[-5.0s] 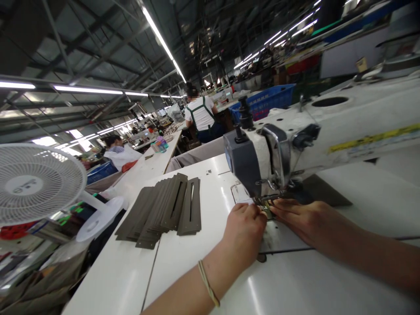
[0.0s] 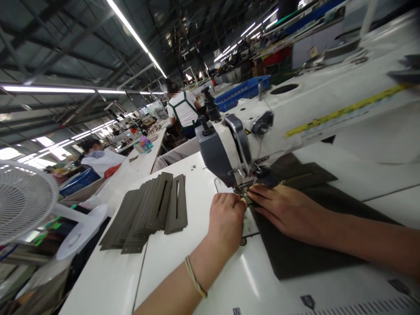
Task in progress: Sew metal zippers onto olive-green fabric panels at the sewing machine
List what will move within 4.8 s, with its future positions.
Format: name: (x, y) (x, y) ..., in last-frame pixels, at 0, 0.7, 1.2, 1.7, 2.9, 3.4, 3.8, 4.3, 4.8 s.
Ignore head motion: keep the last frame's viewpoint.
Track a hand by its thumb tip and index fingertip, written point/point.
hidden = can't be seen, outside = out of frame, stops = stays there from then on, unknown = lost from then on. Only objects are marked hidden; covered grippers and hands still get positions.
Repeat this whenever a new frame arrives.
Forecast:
olive fabric panel with zipper and slotted facing: (308, 223) (299, 222) (297, 218) (302, 240) (325, 218) (319, 244) (317, 244) (320, 247) (314, 250)
left hand: (242, 205)/(245, 208) (239, 203)/(241, 208) (238, 202)/(239, 205) (242, 252)/(253, 243) (270, 255)/(272, 268) (256, 230)/(260, 228) (253, 238)/(254, 218) (253, 238)/(255, 226) (255, 238)/(254, 228)
right hand: (257, 205)/(246, 197) (256, 201)/(243, 197) (257, 197)/(242, 192) (324, 275)/(293, 260) unknown

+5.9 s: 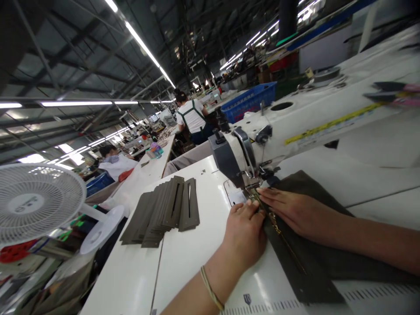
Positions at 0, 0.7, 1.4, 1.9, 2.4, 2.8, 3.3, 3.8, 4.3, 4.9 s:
olive fabric panel with zipper and slotted facing: (318, 238) (315, 224) (310, 215) (301, 205) (299, 206) (295, 201) (283, 198) (283, 196) (288, 198) (288, 195)
left hand: (258, 227)/(267, 215) (261, 231)/(269, 223) (262, 226)/(268, 219) (258, 224)/(268, 213) (262, 226)/(265, 222) (258, 217)/(262, 215) (259, 224)/(261, 209) (258, 228)/(261, 206) (255, 225)/(262, 205) (256, 225)/(263, 205)
right hand: (275, 204)/(256, 199) (308, 258)/(280, 255) (311, 250)/(279, 248) (302, 240)/(273, 239) (295, 240)/(267, 237) (290, 232)/(263, 226) (275, 210)/(264, 204) (260, 191)/(264, 198) (258, 192)/(265, 196) (258, 185)/(262, 186)

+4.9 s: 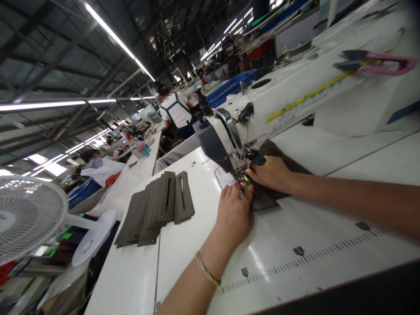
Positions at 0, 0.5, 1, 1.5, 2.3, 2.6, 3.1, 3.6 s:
olive fabric panel with zipper and slotted facing: (274, 175) (278, 173) (273, 169) (274, 169) (270, 166) (269, 168) (267, 164) (265, 163)
left hand: (248, 207)/(253, 188) (245, 204)/(256, 196) (243, 196)/(251, 192) (248, 205)/(252, 203) (245, 198)/(250, 193) (245, 200)/(251, 198) (244, 191)/(248, 192) (243, 191)/(246, 193)
right hand: (247, 169)/(250, 171) (270, 203)/(253, 202) (261, 193)/(245, 197) (262, 197)/(246, 197) (258, 186)/(245, 188) (259, 188)/(248, 188) (255, 181)/(245, 184) (252, 180)/(245, 183)

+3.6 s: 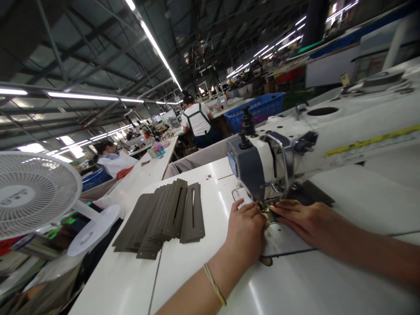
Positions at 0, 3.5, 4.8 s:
olive fabric panel with zipper and slotted facing: (302, 197) (352, 248) (346, 240)
left hand: (267, 222)/(270, 226) (275, 235)/(279, 230) (266, 216)/(271, 223)
right hand: (283, 214)/(271, 214) (304, 192)/(306, 193) (282, 214)/(268, 217)

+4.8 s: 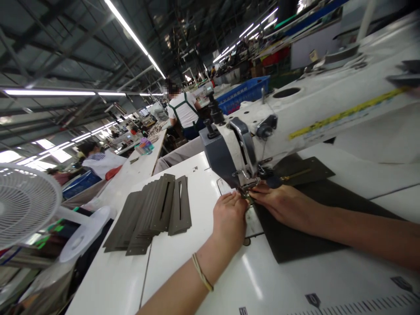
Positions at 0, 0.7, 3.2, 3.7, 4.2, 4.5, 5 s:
olive fabric panel with zipper and slotted facing: (312, 214) (310, 207) hidden hidden hidden outside outside
olive slotted facing strip: (180, 204) (180, 204) (175, 207) (213, 246) stops
left hand: (246, 201)/(250, 207) (243, 199)/(247, 205) (175, 212)/(178, 220) unknown

